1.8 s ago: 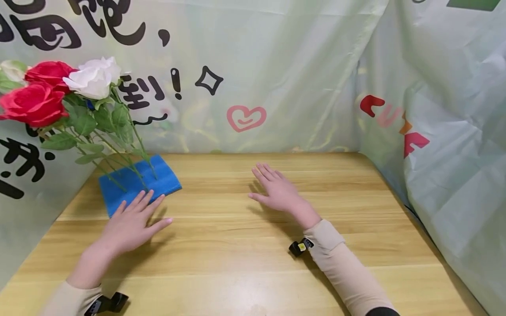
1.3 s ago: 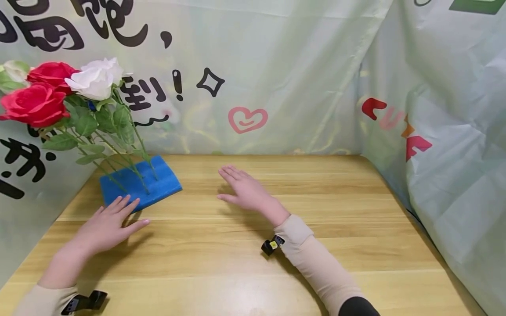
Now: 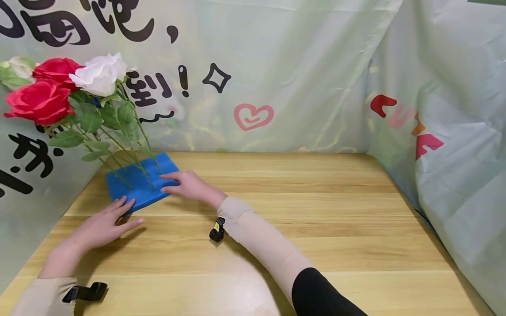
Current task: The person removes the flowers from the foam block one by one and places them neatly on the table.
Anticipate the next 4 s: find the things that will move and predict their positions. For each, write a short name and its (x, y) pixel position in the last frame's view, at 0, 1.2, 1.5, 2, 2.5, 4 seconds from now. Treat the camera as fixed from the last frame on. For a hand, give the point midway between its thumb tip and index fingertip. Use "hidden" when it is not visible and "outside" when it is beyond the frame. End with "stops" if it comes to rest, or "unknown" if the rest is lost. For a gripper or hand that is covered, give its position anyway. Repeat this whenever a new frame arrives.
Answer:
white rose with full leaves: (119, 126) (119, 126) (120, 126) (115, 127) (129, 115) (219, 119)
right hand: (162, 183) (150, 184) (149, 184) (148, 183) (151, 180) (218, 188)

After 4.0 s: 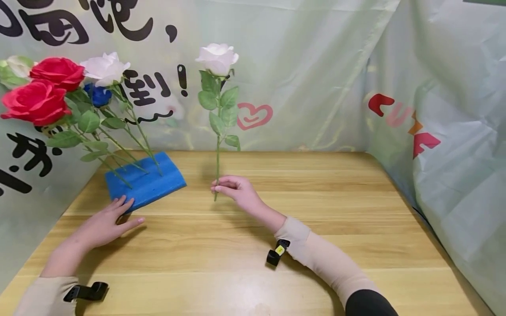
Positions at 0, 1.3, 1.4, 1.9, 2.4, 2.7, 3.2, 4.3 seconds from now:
white rose with full leaves: (218, 118) (296, 143) (302, 146) (328, 156) (360, 163) (365, 168) (373, 177) (371, 184)
right hand: (217, 187) (282, 206) (287, 207) (312, 208) (346, 209) (361, 210) (387, 216) (400, 213)

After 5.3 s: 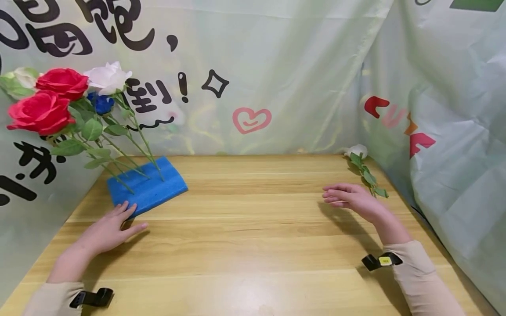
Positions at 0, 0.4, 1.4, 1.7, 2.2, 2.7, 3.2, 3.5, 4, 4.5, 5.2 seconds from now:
white rose with slender stem: (136, 123) (136, 123) (136, 123) (136, 123) (136, 123) (136, 123) (136, 123) (138, 120) (141, 120) (157, 120) (183, 122)
right hand: (331, 190) (292, 189) (213, 198) (191, 197) (173, 188) (164, 177) (162, 172) (160, 172) (161, 172) (163, 172) (168, 170)

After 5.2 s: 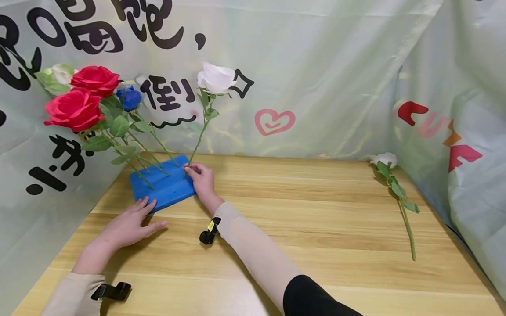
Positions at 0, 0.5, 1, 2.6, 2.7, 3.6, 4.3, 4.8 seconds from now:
white rose with slender stem: (206, 122) (225, 125) (233, 136) (281, 170) (284, 172) (323, 187) (358, 195) (369, 197)
right hand: (188, 168) (192, 178) (201, 195) (273, 231) (278, 233) (327, 245) (371, 250) (388, 244)

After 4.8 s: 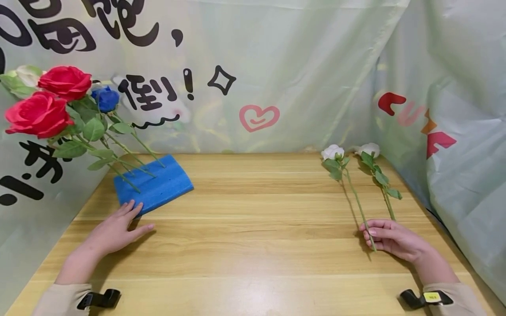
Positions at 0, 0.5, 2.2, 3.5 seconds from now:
right hand: (372, 232) (379, 227) (397, 220) (328, 191)

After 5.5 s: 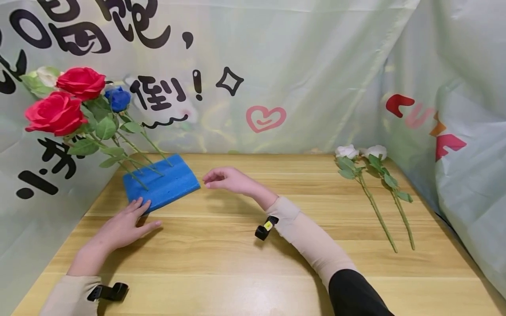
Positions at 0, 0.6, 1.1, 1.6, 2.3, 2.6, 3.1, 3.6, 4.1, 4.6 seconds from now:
large red rose: (100, 144) (100, 144) (100, 144) (100, 144) (103, 147) (106, 148) (144, 129) (154, 127) (193, 127) (206, 130)
right hand: (207, 184) (180, 177) (168, 175) (161, 172) (158, 172) (158, 172) (161, 169) (163, 167) (167, 168) (169, 173)

